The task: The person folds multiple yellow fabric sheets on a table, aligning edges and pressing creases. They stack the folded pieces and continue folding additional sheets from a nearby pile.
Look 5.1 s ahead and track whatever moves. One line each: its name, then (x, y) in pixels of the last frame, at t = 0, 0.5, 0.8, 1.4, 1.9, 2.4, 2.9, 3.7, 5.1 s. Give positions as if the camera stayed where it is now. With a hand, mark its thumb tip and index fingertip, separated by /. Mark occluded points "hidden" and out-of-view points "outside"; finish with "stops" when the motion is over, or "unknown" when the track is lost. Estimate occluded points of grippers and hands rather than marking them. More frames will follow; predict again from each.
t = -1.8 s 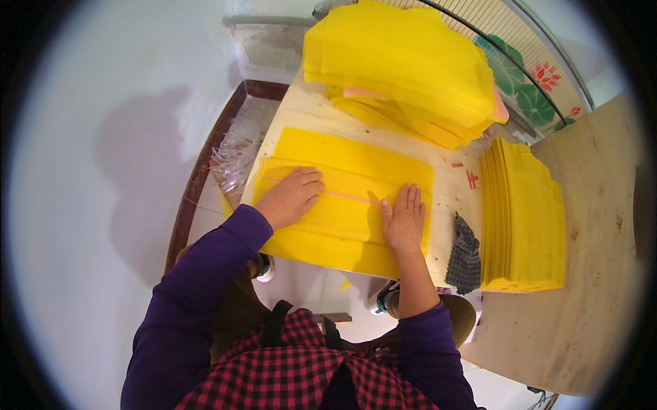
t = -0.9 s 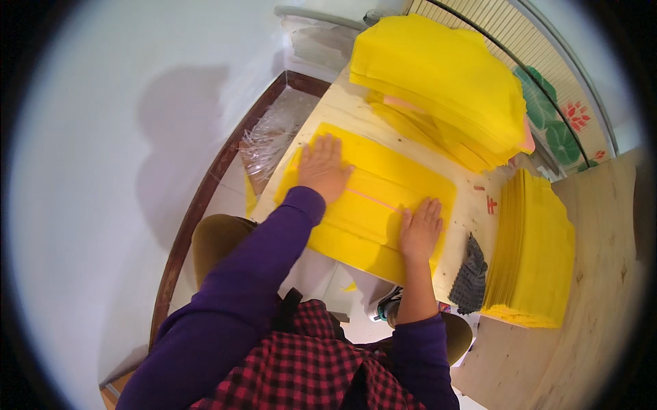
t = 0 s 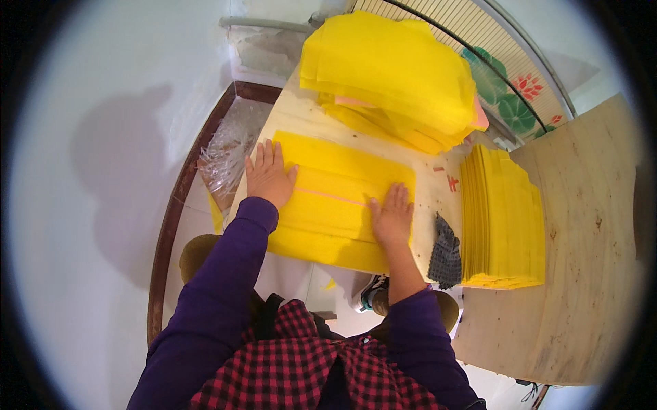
folded yellow fabric bundle with pink stripe: (331, 199) (331, 199) (331, 199) (328, 198) (326, 195) (400, 138) (418, 161) (453, 143) (352, 241)
right hand: (372, 201)/(397, 186) (339, 190)/(363, 169) unknown

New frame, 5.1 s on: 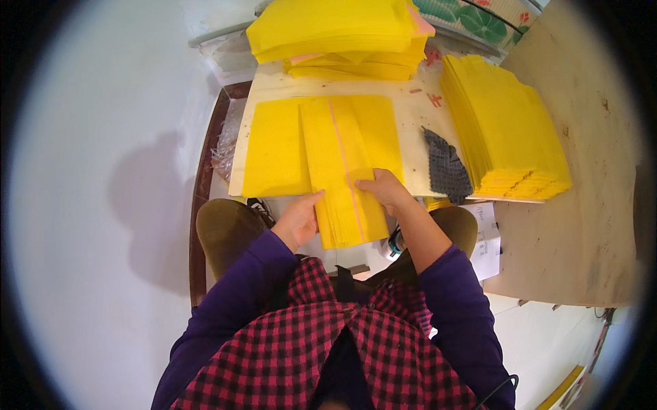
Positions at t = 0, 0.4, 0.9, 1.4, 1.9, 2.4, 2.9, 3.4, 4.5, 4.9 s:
folded yellow fabric bundle with pink stripe: (339, 169) (347, 174) (370, 187) (405, 200) (427, 180) (477, 167) (577, 144) (570, 138) (553, 146) (551, 147)
left hand: (324, 190)/(332, 188) (339, 204)/(344, 197) (356, 205)/(364, 200) (351, 164)/(361, 158) (368, 143)/(378, 138) (431, 129)/(435, 120) (559, 89)/(558, 87) (548, 84)/(546, 81) (524, 92)/(522, 87) (530, 91)/(521, 82)
right hand: (354, 182)/(352, 177) (379, 194)/(368, 195) (416, 224)/(405, 217) (461, 254)/(455, 245) (470, 248)/(466, 235) (507, 243)/(507, 232) (582, 215)/(581, 209) (583, 174)/(581, 170) (566, 178)/(567, 181) (572, 190)/(574, 191)

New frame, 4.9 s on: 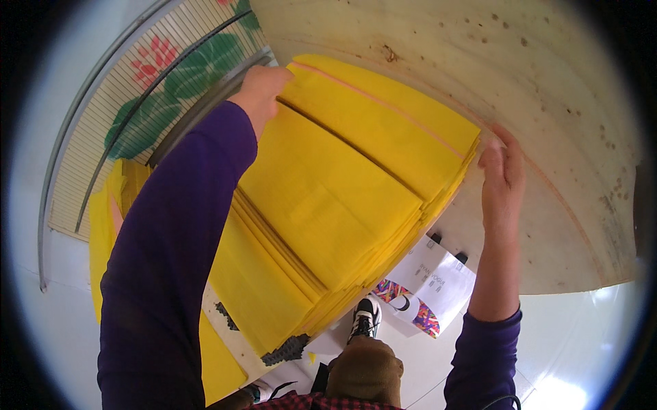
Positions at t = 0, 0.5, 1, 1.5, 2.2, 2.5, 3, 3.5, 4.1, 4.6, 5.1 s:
folded yellow fabric bundle with pink stripe: (382, 121) (259, 132) stops
batch of unfolded yellow fabric sheets: (101, 225) (101, 225) (101, 225) (101, 225) (101, 225) (101, 225) (101, 225) (122, 253) (119, 254) (121, 241) (124, 237)
left hand: (294, 73)/(284, 73) (208, 75)/(196, 69) (103, 288)/(103, 260) (160, 394)/(155, 378) outside/(177, 403) (162, 391)/(161, 381) (116, 329)/(123, 322) (109, 311)/(115, 302) (101, 311)/(107, 302) (91, 304)/(95, 302) (93, 305)/(96, 301)
right hand: (485, 140)/(492, 127) (452, 159)/(473, 114) (487, 277)/(504, 234) (341, 398)/(338, 366) (264, 340)/(259, 321) (207, 340)/(208, 326) (131, 247)/(138, 238) (143, 224)/(155, 221) (136, 222)/(146, 218) (121, 225)/(130, 223) (123, 222)/(131, 201)

